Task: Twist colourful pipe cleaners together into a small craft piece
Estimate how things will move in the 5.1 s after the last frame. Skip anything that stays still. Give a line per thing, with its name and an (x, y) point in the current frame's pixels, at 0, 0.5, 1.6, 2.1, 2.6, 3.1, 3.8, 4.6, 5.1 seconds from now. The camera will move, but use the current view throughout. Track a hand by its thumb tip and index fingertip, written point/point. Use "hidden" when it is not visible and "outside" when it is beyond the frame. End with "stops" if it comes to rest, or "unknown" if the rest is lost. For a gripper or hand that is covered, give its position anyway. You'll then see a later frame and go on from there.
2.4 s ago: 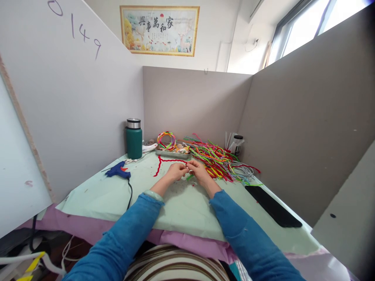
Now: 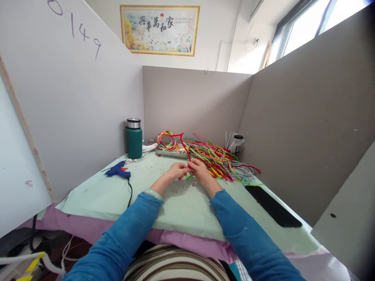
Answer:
twisted red pipe cleaner: (185, 147) (179, 150) (170, 160) (168, 166) (168, 164) (170, 158) (179, 150) (186, 147) (188, 149)
left hand: (191, 169)/(187, 172) (191, 170)/(187, 174) (192, 173)/(188, 178) (189, 178)/(185, 182) (190, 174)/(186, 179) (191, 169)/(188, 173) (192, 168)/(188, 171) (190, 168)/(187, 171) (190, 171)/(187, 172)
right hand: (189, 163)/(190, 164) (188, 164)/(190, 166) (186, 166)/(187, 169) (185, 169)/(186, 174) (185, 167)/(187, 171) (188, 164)/(187, 167) (188, 164)/(188, 167) (189, 163)/(190, 165) (189, 163)/(190, 164)

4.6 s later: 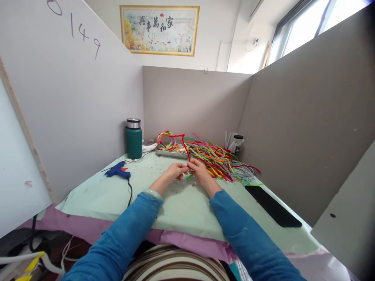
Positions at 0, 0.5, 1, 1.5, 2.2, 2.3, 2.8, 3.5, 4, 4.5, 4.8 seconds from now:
twisted red pipe cleaner: (186, 147) (188, 148) (191, 152) (199, 151) (198, 153) (197, 153) (197, 153) (198, 152) (193, 152) stops
left hand: (190, 168)/(187, 171) (190, 170)/(186, 172) (189, 174)/(190, 172) (193, 173)/(188, 174) (188, 176)/(186, 177) (188, 177)/(185, 179) (192, 182)/(188, 183) (186, 173)/(186, 175) (185, 170)/(185, 173) (184, 172)/(187, 175) (187, 173)/(187, 175)
right hand: (189, 163)/(190, 165) (189, 163)/(190, 164) (191, 162)/(191, 164) (195, 159)/(198, 161) (194, 160)/(197, 163) (193, 160)/(196, 163) (193, 160)/(196, 164) (194, 158)/(196, 163) (190, 161)/(192, 164) stops

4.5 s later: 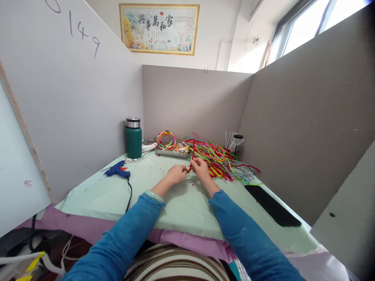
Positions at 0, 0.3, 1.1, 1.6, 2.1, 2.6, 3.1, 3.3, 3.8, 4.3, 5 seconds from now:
twisted red pipe cleaner: (194, 152) (192, 152) (189, 153) (189, 153) (191, 157) (195, 158) (194, 157) (193, 157) (186, 156) (184, 157) (190, 158)
thin wire hoop with green pipe cleaner tip: (188, 172) (189, 172) hidden hidden (196, 175) (198, 172) (196, 170) (194, 169) (190, 163) (189, 161) (195, 163)
left hand: (184, 172)/(187, 175) (188, 173)/(187, 175) (187, 173)/(186, 175) (186, 175)/(186, 176) (191, 174)/(190, 177) (191, 173)/(190, 176) (191, 171)/(190, 173) (188, 169)/(189, 170) (186, 165)/(186, 168) (186, 163)/(185, 167) (192, 166)/(192, 168)
right hand: (191, 161)/(193, 164) (190, 161)/(192, 164) (189, 163)/(190, 165) (188, 163)/(189, 165) (191, 162)/(193, 167) (193, 162)/(195, 166) (196, 157)/(194, 164) (199, 154)/(193, 161) (194, 158)/(193, 154) (192, 160)/(191, 164) (190, 163)/(188, 156)

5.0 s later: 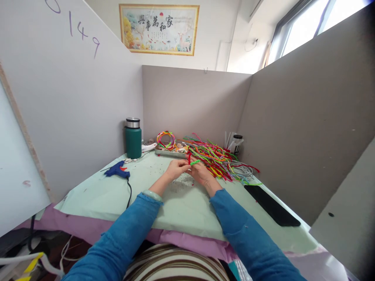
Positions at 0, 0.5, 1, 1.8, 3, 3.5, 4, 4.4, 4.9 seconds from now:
twisted red pipe cleaner: (189, 158) (194, 158) (197, 160) (199, 160) (202, 159) (203, 160) (203, 159) (203, 157) (205, 156)
thin wire hoop with green pipe cleaner tip: (195, 163) (197, 163) (196, 162) (187, 156) (187, 156) (187, 156) (187, 157) (188, 158) (188, 160)
left hand: (191, 166)/(191, 168) (194, 167)/(193, 171) (192, 166)/(192, 168) (183, 159)/(182, 158) (183, 158)/(182, 159) (182, 159)/(182, 158) (182, 160)/(182, 159) (182, 161)/(183, 161) (184, 162)/(185, 161)
right hand: (190, 163)/(188, 156) (194, 162)/(192, 157) (190, 162)/(191, 162) (188, 162)/(188, 164) (188, 161)/(188, 166) (189, 160)/(189, 165) (188, 161)/(189, 166) (190, 160)/(188, 166) (192, 158)/(189, 162)

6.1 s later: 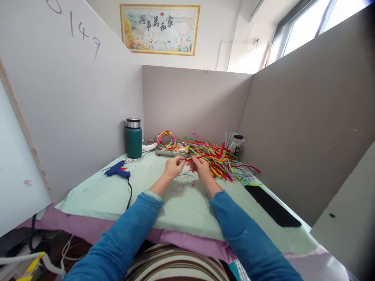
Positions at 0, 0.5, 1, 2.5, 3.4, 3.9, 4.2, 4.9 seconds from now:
right hand: (194, 157)/(191, 163) (193, 157)/(190, 164) (186, 163)/(185, 167) (187, 162)/(186, 161) (187, 162)/(186, 167) (186, 163)/(185, 166) stops

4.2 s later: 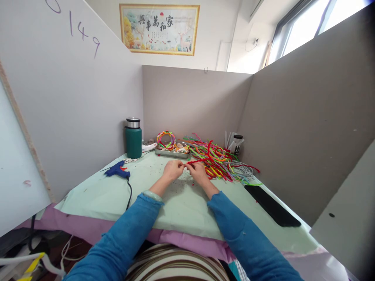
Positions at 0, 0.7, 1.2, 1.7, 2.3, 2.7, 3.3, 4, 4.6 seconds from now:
twisted red pipe cleaner: (203, 160) (200, 159) (199, 157) (199, 157) (199, 156) (199, 155) (199, 156) (197, 156) (194, 155)
left hand: (184, 166)/(184, 167) (183, 168)/(184, 168) (184, 168)/(185, 168) (185, 168)/(185, 168) (186, 168)/(186, 168) (186, 169)/(186, 169) (185, 169)/(185, 170) (185, 169)/(185, 171) (183, 173)/(182, 175)
right hand: (186, 164)/(185, 168) (185, 165)/(185, 168) (185, 164)/(186, 168) (185, 165)/(186, 168) (186, 164)/(187, 169) (186, 165)/(187, 169) (186, 165)/(187, 170) (185, 166)/(187, 170) (185, 168)/(186, 176)

